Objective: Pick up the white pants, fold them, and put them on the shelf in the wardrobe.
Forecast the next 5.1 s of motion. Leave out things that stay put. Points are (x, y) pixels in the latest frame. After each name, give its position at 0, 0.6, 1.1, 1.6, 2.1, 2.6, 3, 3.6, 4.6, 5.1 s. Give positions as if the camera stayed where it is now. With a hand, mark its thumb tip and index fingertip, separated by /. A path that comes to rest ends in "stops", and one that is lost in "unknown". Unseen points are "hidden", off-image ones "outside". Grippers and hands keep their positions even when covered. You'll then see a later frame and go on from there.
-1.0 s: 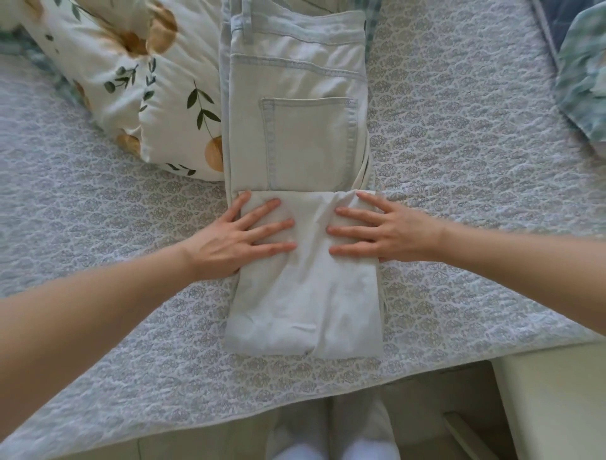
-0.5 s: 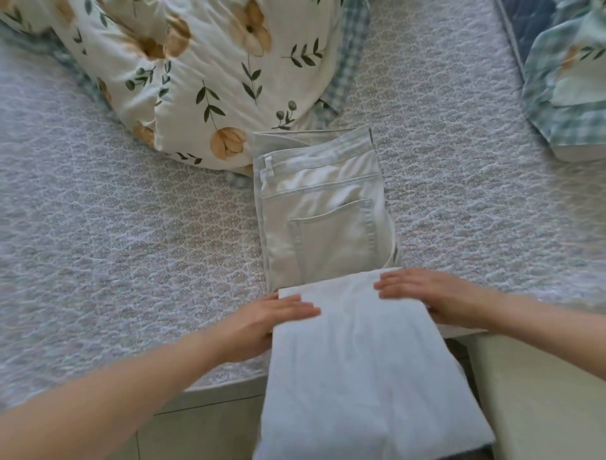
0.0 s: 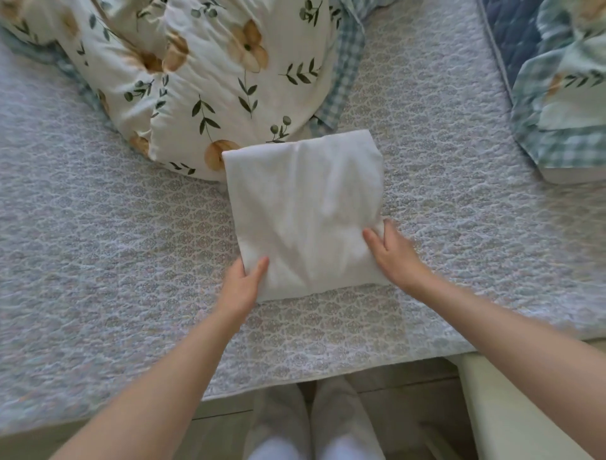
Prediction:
white pants: (308, 216) (329, 281) (332, 271) (331, 269) (329, 270) (331, 270) (306, 285) outside hidden hidden
left hand: (265, 258)/(263, 253) (271, 285)/(269, 282) (258, 215)/(253, 233) (326, 272)/(323, 241) (280, 279)/(253, 265) (265, 269)/(265, 279) (228, 288)/(234, 295) outside unknown
right hand: (366, 228)/(370, 226) (397, 265)/(396, 274) (399, 186)/(400, 199) (342, 253)/(338, 224) (379, 258)/(401, 233) (384, 246)/(388, 245) (369, 253)/(370, 253) (9, 419)/(39, 390) unknown

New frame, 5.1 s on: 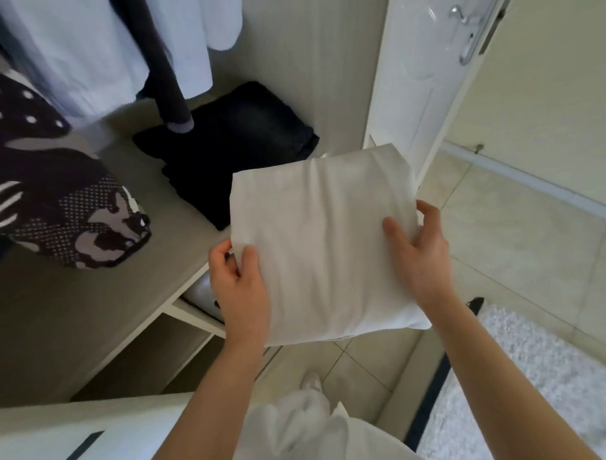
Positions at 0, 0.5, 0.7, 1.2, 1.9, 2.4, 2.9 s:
white pants: (324, 247) (285, 187) (292, 170) (239, 89) (232, 124) (241, 132) (238, 122)
left hand: (251, 246)/(243, 238) (214, 203)/(202, 197) (223, 200)/(213, 195) (170, 100)/(154, 97) (177, 138)/(170, 146) (224, 163)/(195, 152) (231, 174)/(203, 158)
right hand: (392, 218)/(411, 201) (340, 146)/(355, 128) (337, 125)/(346, 109) (271, 38)/(279, 20) (253, 80)/(261, 71) (269, 112)/(261, 102) (277, 123)/(268, 100)

